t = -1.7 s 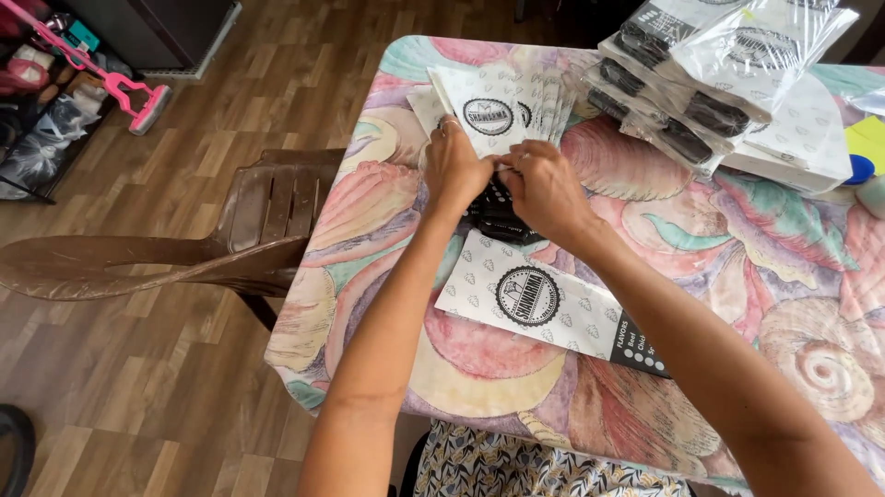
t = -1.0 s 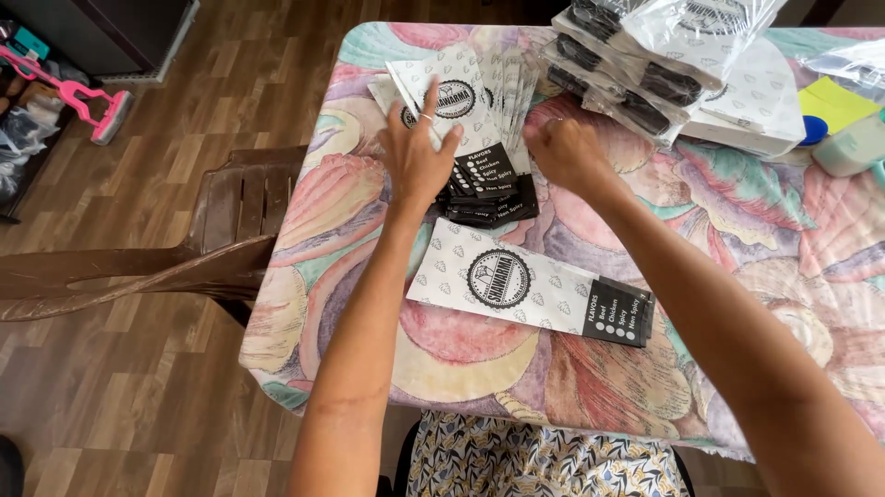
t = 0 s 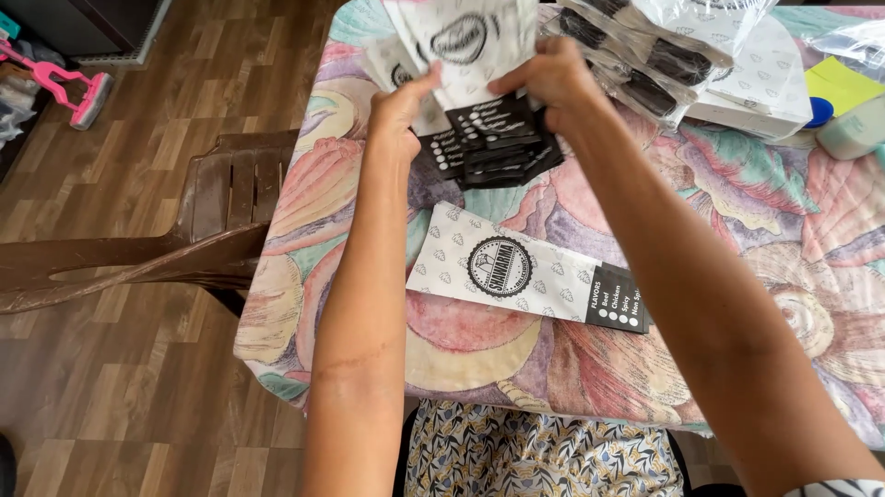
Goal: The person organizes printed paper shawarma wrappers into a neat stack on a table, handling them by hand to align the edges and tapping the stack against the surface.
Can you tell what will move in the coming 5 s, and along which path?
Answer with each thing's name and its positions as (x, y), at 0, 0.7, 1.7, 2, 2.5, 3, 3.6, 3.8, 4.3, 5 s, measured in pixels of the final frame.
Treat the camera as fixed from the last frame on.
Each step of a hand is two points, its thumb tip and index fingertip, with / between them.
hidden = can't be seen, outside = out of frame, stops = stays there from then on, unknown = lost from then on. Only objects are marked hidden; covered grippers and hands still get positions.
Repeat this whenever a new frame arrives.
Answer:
stack of shawarma wrappers: (473, 80) (545, 72) (522, 169) (527, 259) (525, 264) (607, 146) (627, 148) (636, 157) (648, 157) (638, 145)
left hand: (446, 64)/(424, 88) (461, 81)/(416, 75) (502, 179)/(479, 149) (466, 272)/(381, 237) (528, 267)/(570, 227) (626, 157)/(592, 118) (618, 225)/(558, 95) (610, 218)/(574, 91) (661, 219)/(571, 42) (649, 171)/(567, 35)
right hand: (491, 87)/(515, 60) (575, 78)/(618, 1) (611, 246)/(600, 194) (599, 298)/(591, 254) (582, 317)/(593, 253) unknown

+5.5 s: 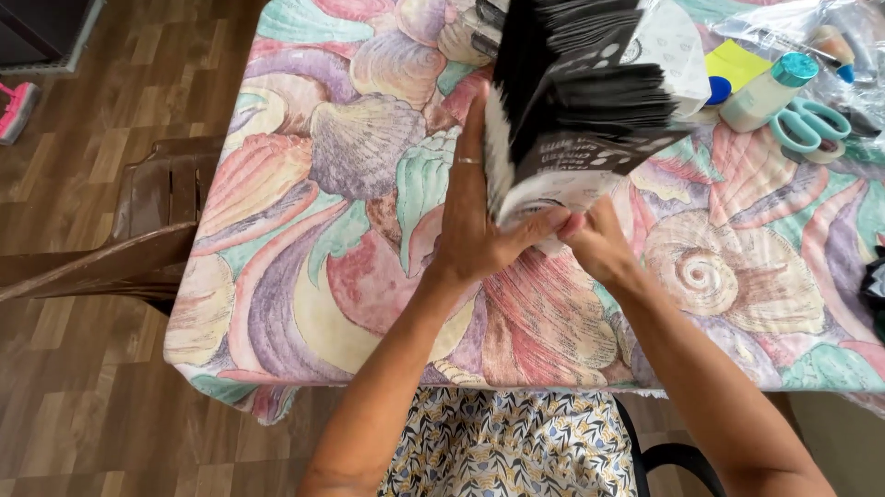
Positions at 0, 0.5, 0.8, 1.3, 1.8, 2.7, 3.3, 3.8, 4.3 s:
stack of shawarma wrappers: (567, 124) (548, 122) (541, 151) (610, 180) (530, 152) (526, 134) (519, 122) (525, 123) (526, 124)
left hand: (558, 218)/(475, 93) (546, 179)/(487, 84) (527, 188)/(510, 130) (519, 167)/(498, 129) (479, 163)/(469, 147) (540, 182)/(437, 68) (537, 162)/(434, 38) (540, 173)/(450, 46) (539, 175)/(452, 50)
right hand: (565, 228)/(550, 224) (533, 182)/(534, 145) (545, 140)/(555, 144) (577, 169)/(604, 147) (531, 138)/(537, 140) (538, 238)/(554, 122) (633, 193)/outside (574, 19)/(585, 13) (587, 5)/(592, 6)

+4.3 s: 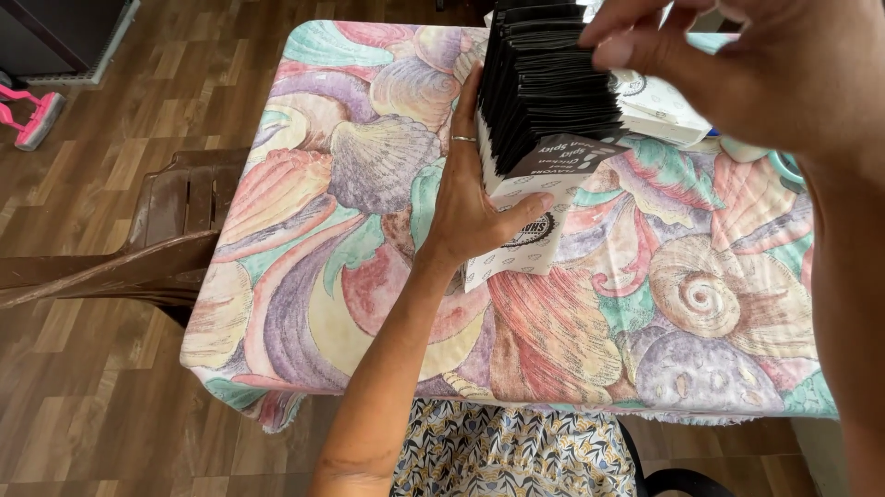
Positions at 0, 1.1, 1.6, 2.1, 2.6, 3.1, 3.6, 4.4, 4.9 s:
right hand: (600, 38)/(604, 39) (599, 83)/(627, 70) (631, 74)/(646, 51) (608, 67)/(622, 55) (536, 231)/(587, 38) (601, 235)/(696, 20) (553, 241)/(609, 60) (636, 148)/(557, 78) (646, 43)/(546, 2)

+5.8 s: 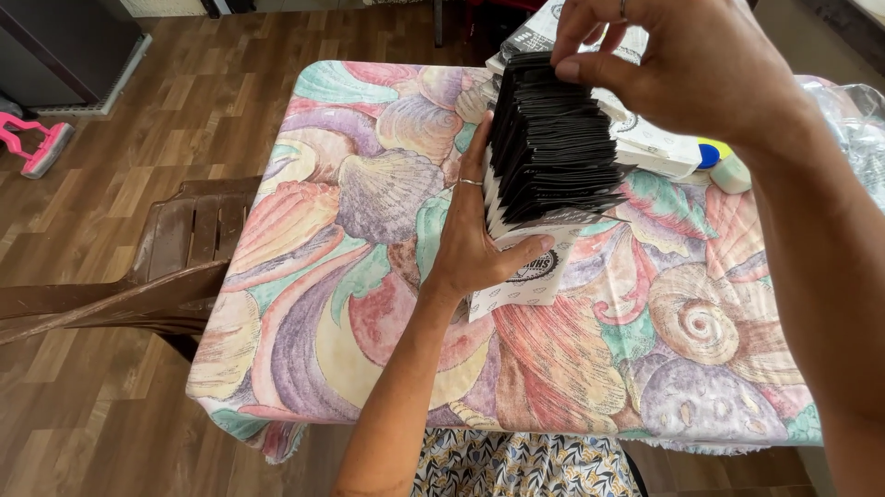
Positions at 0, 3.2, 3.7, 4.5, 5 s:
stack of shawarma wrappers: (542, 182) (544, 182) (546, 179) (545, 176) (570, 172)
left hand: (552, 231)/(486, 118) (554, 236)/(487, 116) (552, 232)/(481, 113) (559, 233)/(496, 110) (565, 203)/(511, 113)

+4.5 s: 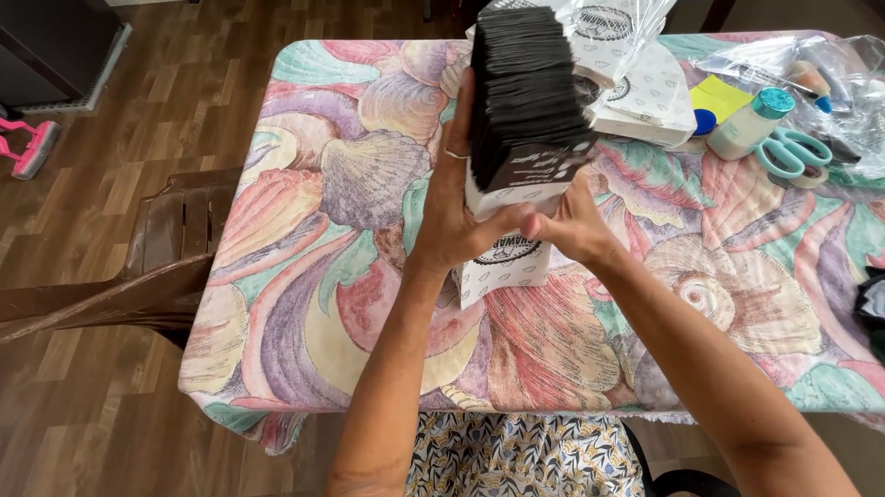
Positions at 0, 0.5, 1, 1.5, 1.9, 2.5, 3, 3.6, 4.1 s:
stack of shawarma wrappers: (523, 152) (547, 146) (520, 156) (520, 157) (518, 156) (517, 157) (516, 154) (509, 158) (509, 161)
small bunch of shawarma wrappers: hidden hidden hidden hidden hidden (599, 146) (618, 150) (590, 251) (666, 180)
left hand: (538, 211)/(465, 84) (542, 179)/(481, 86) (529, 230)/(446, 111) (519, 206)/(440, 109) (520, 218)/(445, 112) (518, 217)/(446, 113) (514, 213)/(447, 112) (505, 203)/(448, 110) (507, 190)/(446, 112)
right hand: (521, 226)/(511, 211) (524, 182)/(526, 156) (513, 233)/(506, 200) (523, 202)/(528, 149) (570, 112)/(575, 86) (644, 36)/(645, 41) (623, 143)/(642, 109) (598, 192)/(638, 189) (692, 140)/(715, 142)

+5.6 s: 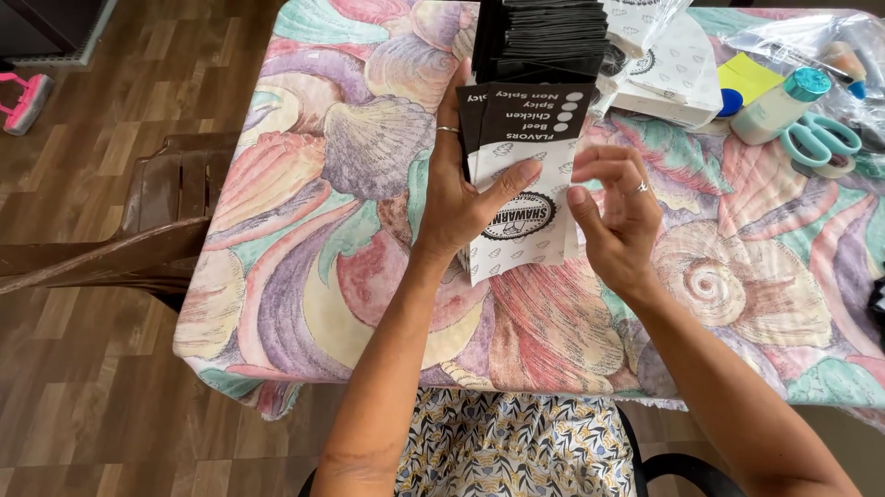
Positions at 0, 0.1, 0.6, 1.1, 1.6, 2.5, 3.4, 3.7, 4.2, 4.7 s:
stack of shawarma wrappers: (528, 124) (529, 125) (530, 134) (520, 135) (524, 137) (534, 133) (536, 139) (539, 139) (546, 131) (551, 177)
left hand: (532, 162)/(459, 64) (532, 162)/(459, 64) (534, 167)/(461, 64) (532, 171)/(463, 68) (532, 183)/(463, 67) (541, 173)/(463, 64) (467, 145)/(453, 53) (537, 178)/(477, 76) (530, 158)/(503, 79) (544, 236)/(549, 192)
right hand: (574, 187)/(576, 180) (572, 191)/(584, 196) (567, 216)/(571, 217) (518, 210)/(572, 128) (498, 175)/(539, 20) (600, 165)/(522, 127) (534, 193)/(536, 116) (520, 142)/(557, 90) (533, 166)/(525, 142) (569, 186)/(590, 182)

